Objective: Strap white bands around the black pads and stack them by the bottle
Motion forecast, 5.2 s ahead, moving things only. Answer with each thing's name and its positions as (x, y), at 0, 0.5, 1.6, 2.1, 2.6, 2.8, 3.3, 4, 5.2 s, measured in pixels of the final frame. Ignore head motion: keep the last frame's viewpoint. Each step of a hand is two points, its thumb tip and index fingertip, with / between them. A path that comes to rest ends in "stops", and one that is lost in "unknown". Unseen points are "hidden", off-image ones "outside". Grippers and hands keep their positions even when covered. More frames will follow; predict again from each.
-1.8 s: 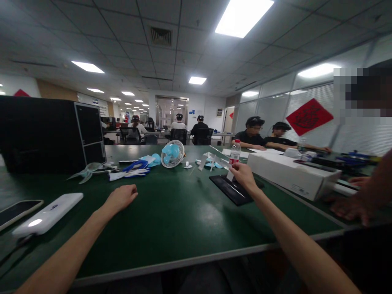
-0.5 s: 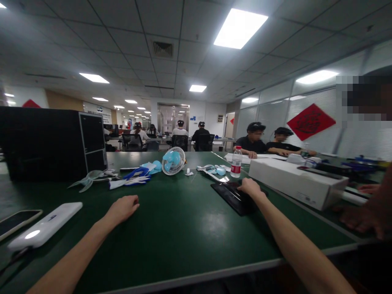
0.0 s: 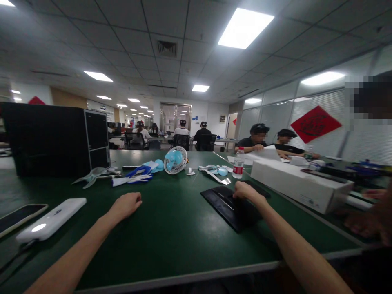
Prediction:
black pad: (232, 207) (183, 210) (169, 212) stops
white band: (214, 174) (214, 174) (214, 174) (211, 174) (219, 162) (206, 161) (165, 182) (168, 207) (167, 214)
left hand: (141, 202)/(140, 203) (144, 201)/(142, 202) (154, 207)/(152, 196) (155, 207)/(153, 195) (155, 207)/(153, 196) (154, 200)/(152, 190) (143, 177)/(146, 176) (153, 207)/(143, 214) (151, 216)/(157, 212)
right hand: (235, 198)/(235, 196) (185, 196)/(184, 194) (196, 183)/(198, 180) (220, 182)/(221, 181) (226, 171)/(226, 172) (219, 171)/(217, 172) (192, 190)/(190, 192) (191, 201)/(193, 205) (190, 211)/(193, 210)

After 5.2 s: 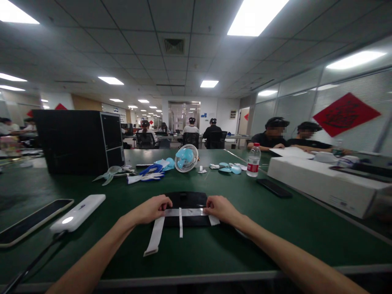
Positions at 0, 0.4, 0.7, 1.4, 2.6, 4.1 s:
left hand: (166, 214)/(171, 210) (165, 214)/(182, 214) (165, 214)/(181, 215) (166, 214)/(181, 215) (168, 214)/(171, 216) (151, 194)/(150, 197)
right hand: (204, 211)/(207, 209) (203, 207)/(201, 208) (189, 221)/(176, 220) (188, 236)/(178, 232) (204, 225)/(196, 217) (185, 198)/(183, 194)

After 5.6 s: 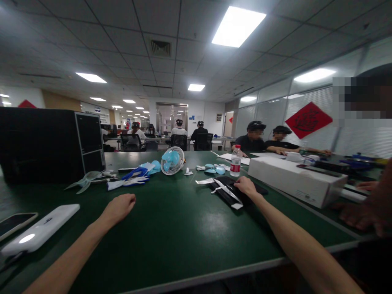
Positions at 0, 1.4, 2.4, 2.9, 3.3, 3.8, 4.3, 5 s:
black pad: (232, 191) (233, 192) (233, 192) (233, 192) (234, 192) (213, 201) (177, 209) (168, 212)
white band: (223, 188) (222, 186) (211, 169) (213, 172) stops
left hand: (134, 202)/(134, 204) (136, 203)/(136, 205) (137, 203)/(137, 206) (140, 206)/(140, 207) (145, 197)/(144, 198) (137, 194)/(139, 196) (152, 197)/(152, 195) (161, 208)/(158, 195)
right hand: (235, 185)/(235, 185) (235, 190)/(234, 194) (219, 173)/(218, 175) (233, 184)/(236, 183) (237, 186)/(238, 183) (217, 192)/(220, 190) (180, 197)/(178, 195) (175, 201)/(173, 195)

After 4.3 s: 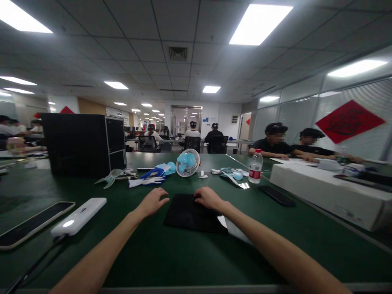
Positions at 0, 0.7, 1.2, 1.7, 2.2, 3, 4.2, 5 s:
black pad: (195, 213) (186, 215) (189, 216) (190, 216) (189, 217) (192, 216) stops
white band: (230, 177) (230, 177) (230, 177) (230, 177) (230, 177) (232, 178) (232, 164) (189, 184)
left hand: (170, 199)/(169, 196) (178, 210)/(175, 196) (179, 210)/(175, 197) (178, 211)/(175, 198) (177, 211)/(174, 198) (178, 211)/(174, 198) (176, 205)/(173, 195) (173, 185)/(173, 187)
right hand: (197, 201)/(194, 199) (192, 205)/(190, 198) (192, 207)/(190, 199) (192, 208)/(190, 198) (192, 208)/(190, 199) (226, 187)/(228, 184) (241, 172)/(239, 170) (214, 187)/(210, 186)

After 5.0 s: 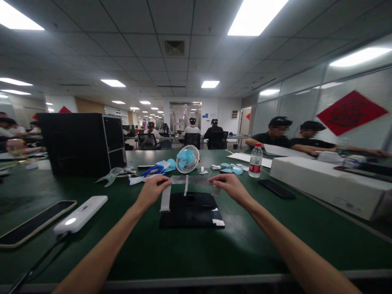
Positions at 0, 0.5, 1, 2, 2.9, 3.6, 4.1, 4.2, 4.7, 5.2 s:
white band: (188, 180) (190, 211) (190, 214) stops
left hand: (172, 181)/(172, 183) (174, 211)/(170, 215) (173, 215)/(168, 219) (176, 215)/(190, 213) (178, 215)/(189, 217) (179, 216)/(187, 218) (176, 216)/(178, 216) (175, 216)/(178, 216) (173, 216)/(175, 216) (162, 195)/(161, 197)
right hand: (213, 182)/(209, 181) (216, 208)/(213, 208) (214, 211)/(212, 211) (214, 214)/(212, 212) unknown

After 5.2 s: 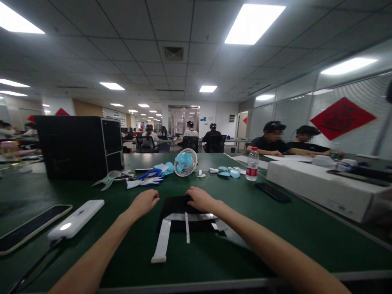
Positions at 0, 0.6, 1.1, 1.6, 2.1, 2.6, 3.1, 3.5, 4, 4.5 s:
black pad: (186, 215) (223, 199) (253, 201) (256, 201) (256, 201) (256, 201) (256, 201) (256, 201) (250, 201) (251, 209)
white band: (186, 217) (186, 217) (186, 217) (244, 199) (244, 198) (242, 196) (233, 168) (224, 172) (225, 176) (225, 176)
left hand: (160, 199)/(158, 201) (157, 202)/(157, 202) (158, 204)/(158, 204) (160, 204)/(160, 204) (160, 204)/(160, 204) (160, 205)/(161, 204) (161, 206)/(161, 206) (161, 206)/(161, 206) (164, 208)/(165, 207) (164, 207)/(164, 207)
right hand: (189, 204)/(186, 197) (224, 187)/(226, 189) (257, 194)/(260, 194) (256, 205)/(267, 213) (257, 210)/(267, 216) (259, 203)/(259, 206) (243, 174)/(243, 175) (229, 175)/(228, 175) (251, 188)/(252, 186) (251, 202)/(252, 198)

